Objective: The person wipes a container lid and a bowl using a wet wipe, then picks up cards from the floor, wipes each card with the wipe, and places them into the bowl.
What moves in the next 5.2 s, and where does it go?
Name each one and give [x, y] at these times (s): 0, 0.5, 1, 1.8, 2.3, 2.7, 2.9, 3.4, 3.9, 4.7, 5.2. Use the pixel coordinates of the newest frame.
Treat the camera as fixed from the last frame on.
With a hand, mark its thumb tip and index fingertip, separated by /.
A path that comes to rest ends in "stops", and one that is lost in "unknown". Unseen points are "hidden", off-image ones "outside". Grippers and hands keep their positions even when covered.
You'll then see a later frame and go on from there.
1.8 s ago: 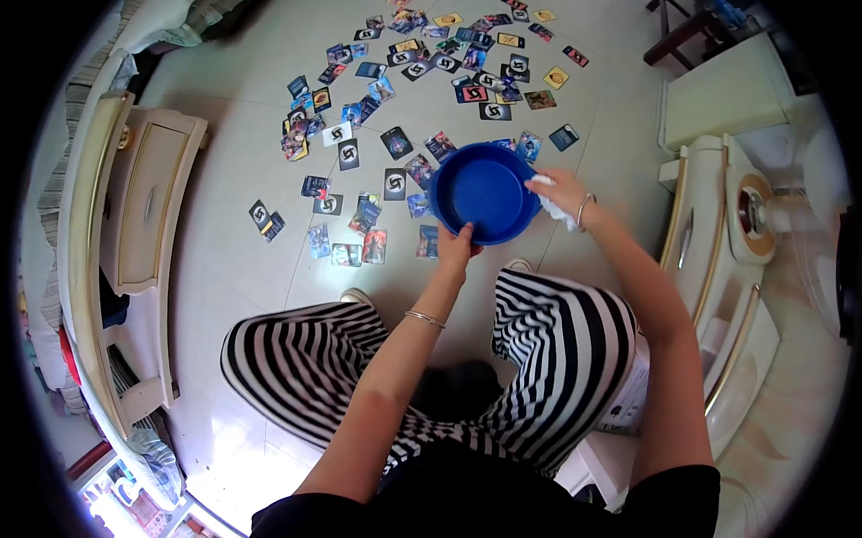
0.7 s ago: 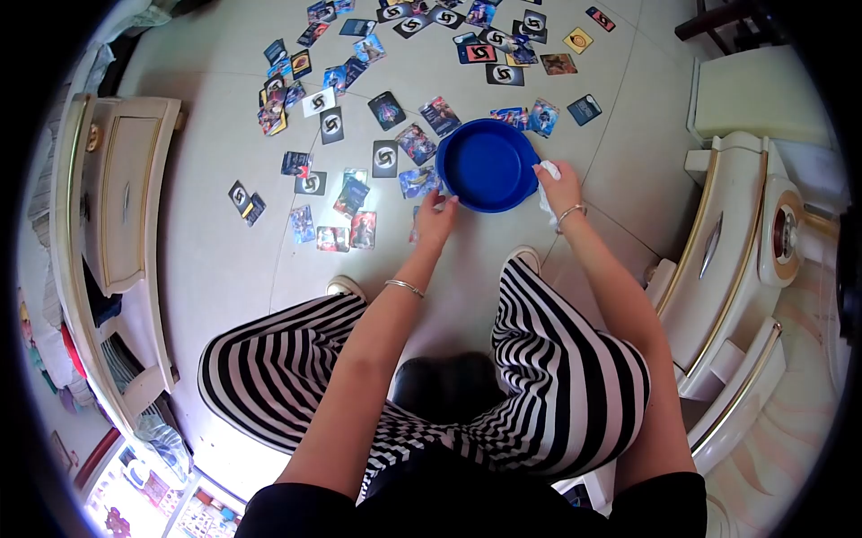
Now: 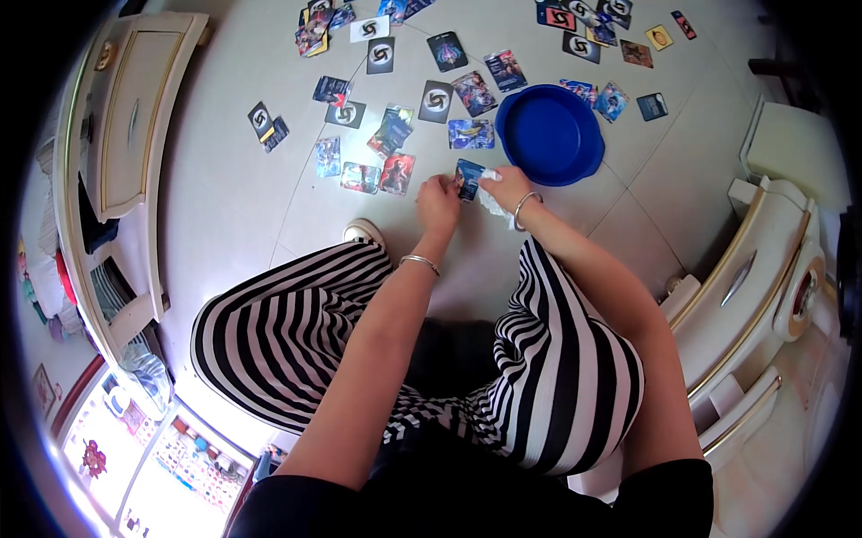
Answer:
white wet wipe: [490, 195] [471, 202] [358, 185] [292, 299] [288, 362] [323, 401] [289, 339] [300, 396] [310, 429] [312, 361] [367, 376]
blue and yellow trading card: [469, 179] [459, 177] [377, 218] [347, 304] [400, 317] [384, 306] [376, 298] [336, 303] [313, 364] [369, 323] [374, 314]
left hand: [452, 184]/[444, 182] [459, 184]/[457, 187] [319, 206]/[359, 175] [246, 274]/[309, 273] [284, 270]/[364, 293] [268, 263]/[356, 278] [255, 252]/[329, 264] [243, 300]/[304, 291] [222, 378]/[281, 379] [295, 312]/[335, 316] [311, 310]/[343, 324]
right hand: [478, 182]/[487, 184] [460, 189]/[468, 186] [327, 184]/[340, 162] [303, 307]/[278, 288] [312, 367]/[270, 356] [342, 400]/[316, 406] [320, 344]/[286, 348] [313, 403]/[298, 394] [321, 424]/[303, 435] [329, 359]/[305, 366] [358, 376]/[357, 358]

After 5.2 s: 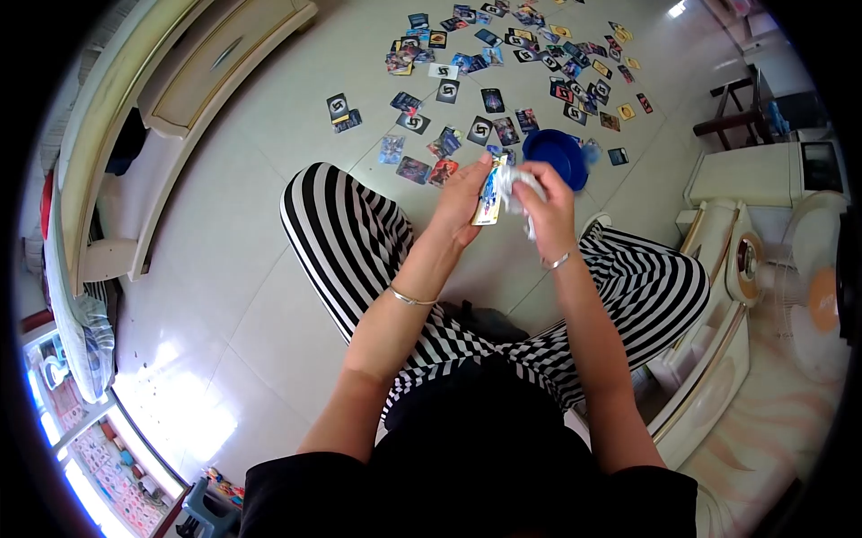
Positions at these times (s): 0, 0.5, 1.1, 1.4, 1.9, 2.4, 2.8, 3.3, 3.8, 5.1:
white wet wipe: [517, 188] [511, 147] [512, 209] [545, 182] [567, 174] [564, 173] [519, 167] [500, 173] [503, 168] [489, 139]
blue and yellow trading card: [490, 191] [497, 190] [491, 158] [521, 143] [554, 160] stops
blue illustrated trading card with dark back: hidden hidden hidden hidden [504, 152] [504, 152] [504, 152] [507, 153] [490, 161] [482, 148]
left hand: [479, 153]/[498, 166] [502, 182]/[501, 177] [475, 151]/[481, 142] [510, 139]/[510, 137] [545, 151]/[543, 151] [549, 161]/[549, 158] [503, 162]/[500, 157] [493, 156]/[498, 142] [491, 166]/[493, 161] [466, 119]/[504, 117]
right hand: [514, 184]/[514, 175] [517, 152]/[518, 141] [516, 196]/[511, 194] [543, 164]/[538, 169] [571, 168]/[567, 172] [564, 168]/[562, 176] [520, 153]/[517, 160] [503, 156]/[499, 160] [512, 155]/[508, 162] [493, 145]/[494, 132]

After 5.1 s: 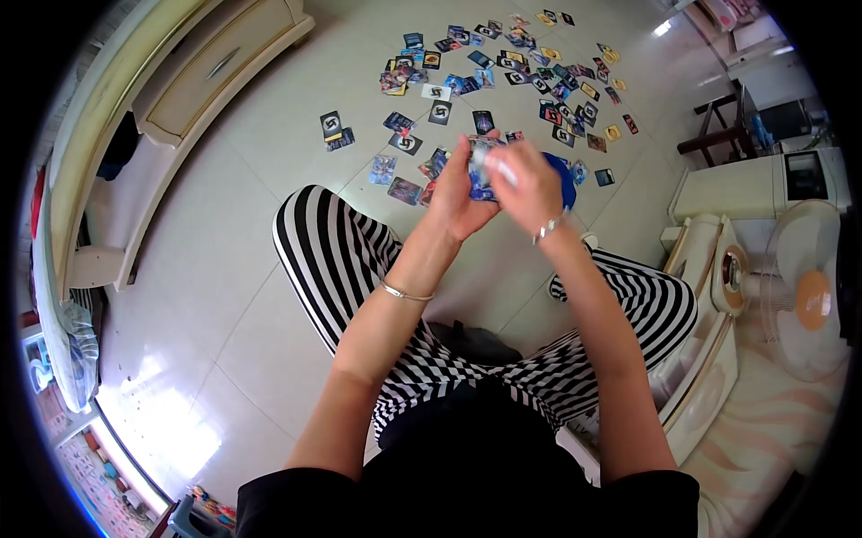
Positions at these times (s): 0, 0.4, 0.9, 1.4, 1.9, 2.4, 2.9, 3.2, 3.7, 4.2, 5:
white wet wipe: [492, 163] [500, 166] [494, 164] [479, 144] [480, 125] [520, 197] [541, 225] [555, 220] [550, 197] [537, 199] [489, 162]
blue illustrated trading card with dark back: [483, 172] [475, 164] [476, 166] [469, 173] [479, 152] [475, 147] [522, 193] [551, 186] [545, 179] [536, 180] [533, 179]
left hand: [468, 143]/[505, 142] [455, 136]/[486, 128] [460, 135]/[476, 140] [447, 129]/[496, 134] [458, 134]/[494, 129] [461, 136]/[486, 135] [519, 184]/[517, 192] [536, 180]/[534, 185] [532, 174]/[531, 174] [531, 186]/[529, 186] [474, 156]/[474, 159]
right hand: [495, 169]/[496, 156] [496, 168]/[497, 158] [487, 164]/[491, 155] [479, 148]/[481, 137] [487, 126]/[490, 117] [527, 188]/[523, 184] [536, 196]/[536, 204] [564, 194]/[558, 200] [557, 181]/[554, 183] [544, 187]/[542, 193] [496, 140]/[490, 147]

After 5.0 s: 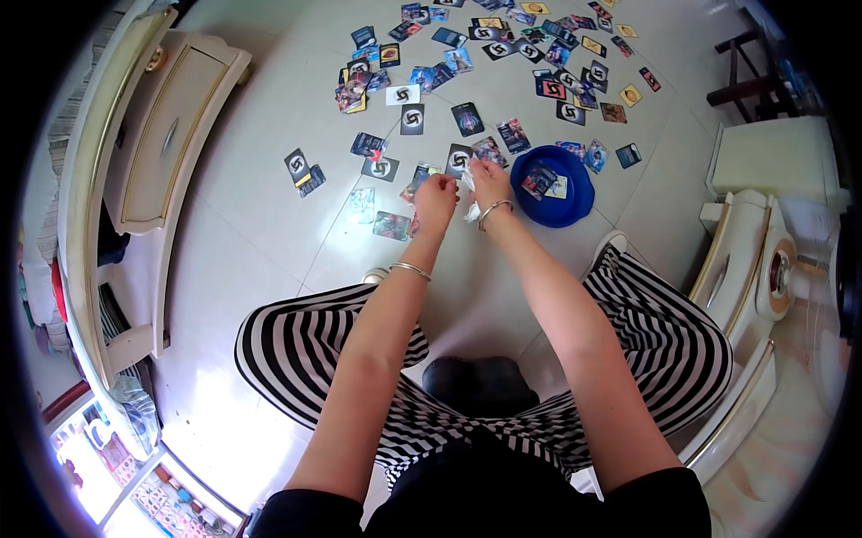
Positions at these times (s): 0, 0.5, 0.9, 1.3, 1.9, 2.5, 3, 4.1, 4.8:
white wet wipe: [470, 190] [464, 183] [469, 192] [488, 201] [423, 283] [343, 301] [350, 252] [373, 270] [385, 385]
black trading card with swirl logo: [459, 160] [459, 159] [464, 170] [462, 174] [373, 238] [389, 290] [396, 286] [386, 268] [401, 278]
left hand: [452, 181]/[454, 183] [450, 164]/[442, 161] [460, 174]/[446, 177] [456, 180]/[450, 184] [298, 244]/[347, 197] [338, 267]/[385, 248] [333, 269]/[387, 251] [315, 256]/[383, 233] [337, 249]/[403, 236]
right hand: [473, 159]/[468, 168] [466, 159]/[463, 167] [468, 169]/[467, 177] [473, 173]/[473, 181] [385, 263]/[416, 233] [377, 305]/[354, 307] [370, 254]/[362, 254] [386, 274]/[383, 264] [409, 375]/[390, 382]

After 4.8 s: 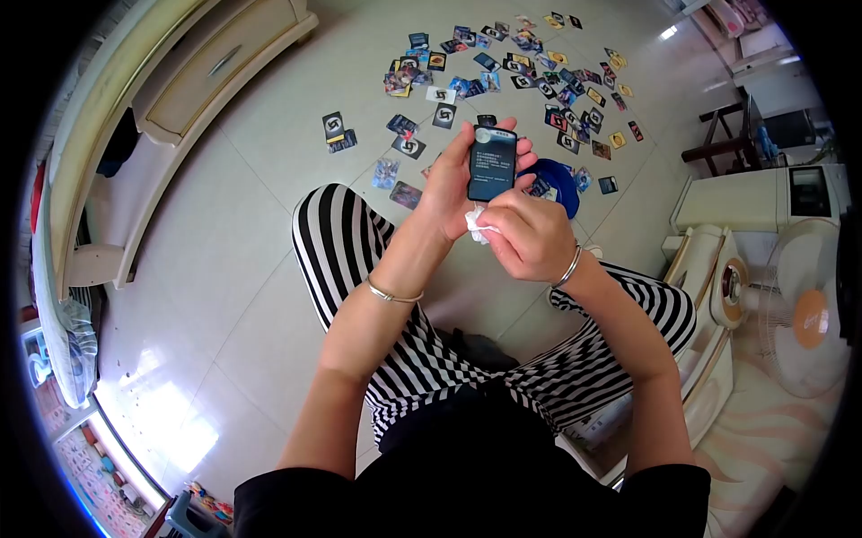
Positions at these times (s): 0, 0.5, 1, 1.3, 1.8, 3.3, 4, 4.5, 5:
white wet wipe: [478, 225] [499, 232] [505, 214] [493, 192] [470, 140] [501, 118] [484, 216] [523, 226] [485, 211]
black trading card with swirl logo: [492, 164] [488, 165] hidden hidden hidden [471, 120] [472, 174] [485, 178] [475, 198]
left hand: [467, 124]/[516, 126] [463, 126]/[508, 125] [500, 173]/[517, 176] [485, 161]/[500, 162] [448, 126]/[459, 126] [480, 105]/[487, 99] [452, 140]/[493, 138] [457, 149]/[485, 143] [449, 152]/[500, 158]
right hand: [498, 219]/[491, 214] [514, 217]/[511, 212] [504, 205]/[504, 199] [492, 178]/[490, 174] [471, 122]/[468, 127] [503, 111]/[500, 109] [482, 211]/[485, 201] [523, 217]/[523, 207] [483, 207]/[485, 199]

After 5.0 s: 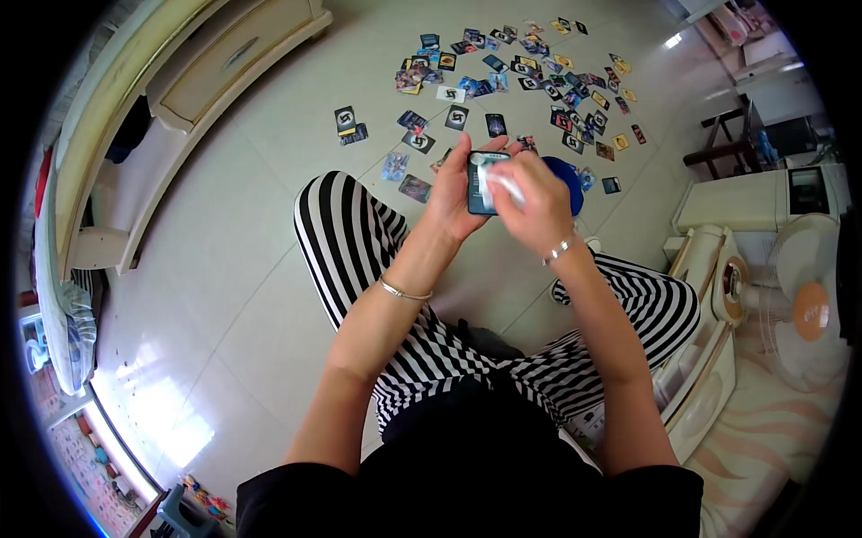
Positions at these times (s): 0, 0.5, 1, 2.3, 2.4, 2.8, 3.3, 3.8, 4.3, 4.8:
white wet wipe: [498, 186] [488, 218] [517, 223] [554, 211] [555, 206] [512, 178] [500, 174] [497, 181] [536, 143] [538, 128]
black trading card with swirl logo: [486, 183] [483, 167] [496, 172] [544, 191] [545, 189] [546, 190] [546, 190] [546, 190] [546, 190] hidden
dark purple illustrated trading card: [509, 160] [509, 160] [509, 160] [509, 160] [509, 160] [509, 160] [515, 163] [499, 163] [520, 145] [522, 165]
left hand: [464, 134]/[512, 141] [448, 125]/[492, 123] [488, 136]/[499, 153] [542, 187]/[543, 187] [545, 186]/[544, 187] [511, 163]/[512, 159] [509, 156]/[518, 148] [494, 164]/[493, 161] [521, 141]/[527, 144] [506, 131]/[544, 155]
right hand: [497, 183]/[499, 174] [489, 214]/[493, 206] [506, 191]/[512, 204] [558, 200]/[558, 207] [558, 195]/[558, 202] [522, 159]/[515, 160] [509, 165]/[508, 163] [504, 168]/[499, 167] [534, 136]/[535, 132] [542, 135]/[538, 124]

